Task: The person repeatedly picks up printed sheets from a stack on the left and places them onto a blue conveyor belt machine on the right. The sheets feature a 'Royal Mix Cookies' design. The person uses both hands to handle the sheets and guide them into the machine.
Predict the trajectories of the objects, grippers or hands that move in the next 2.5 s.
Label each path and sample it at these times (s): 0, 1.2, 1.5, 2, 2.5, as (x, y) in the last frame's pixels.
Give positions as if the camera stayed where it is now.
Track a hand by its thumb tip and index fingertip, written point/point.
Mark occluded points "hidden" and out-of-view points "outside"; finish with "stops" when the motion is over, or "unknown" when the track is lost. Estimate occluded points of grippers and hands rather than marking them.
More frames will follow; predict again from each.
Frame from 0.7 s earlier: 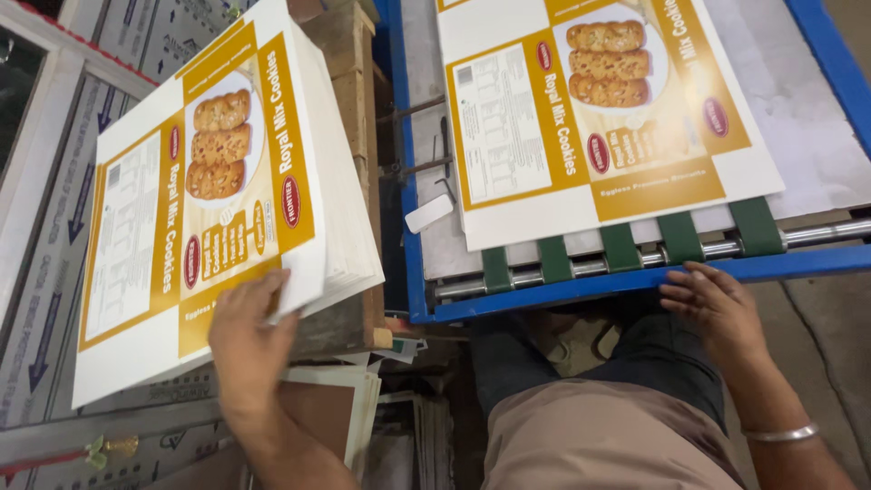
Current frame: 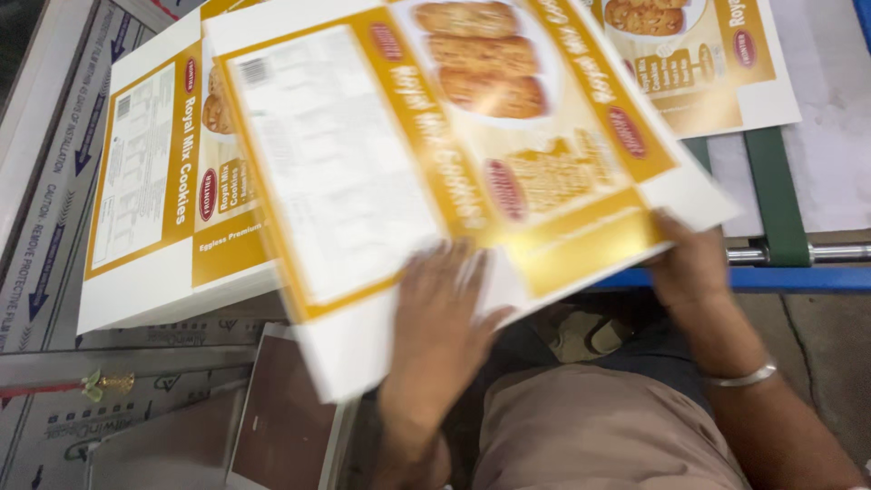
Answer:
Royal Mix Cookies printed sheet: (456, 157) (660, 162) (650, 142) (660, 80) (660, 80)
Royal Mix Cookies printed sheet: (177, 184) (233, 142) (228, 146) (208, 150) (423, 155)
left hand: (514, 313)/(480, 253) (338, 242)/(322, 221) (336, 249)/(323, 220) (264, 225)/(252, 202) (530, 327)/(497, 259)
right hand: (660, 216)/(660, 189) (818, 277)/(842, 261) (786, 236)/(788, 224) (720, 254)/(704, 242) (639, 222)/(639, 193)

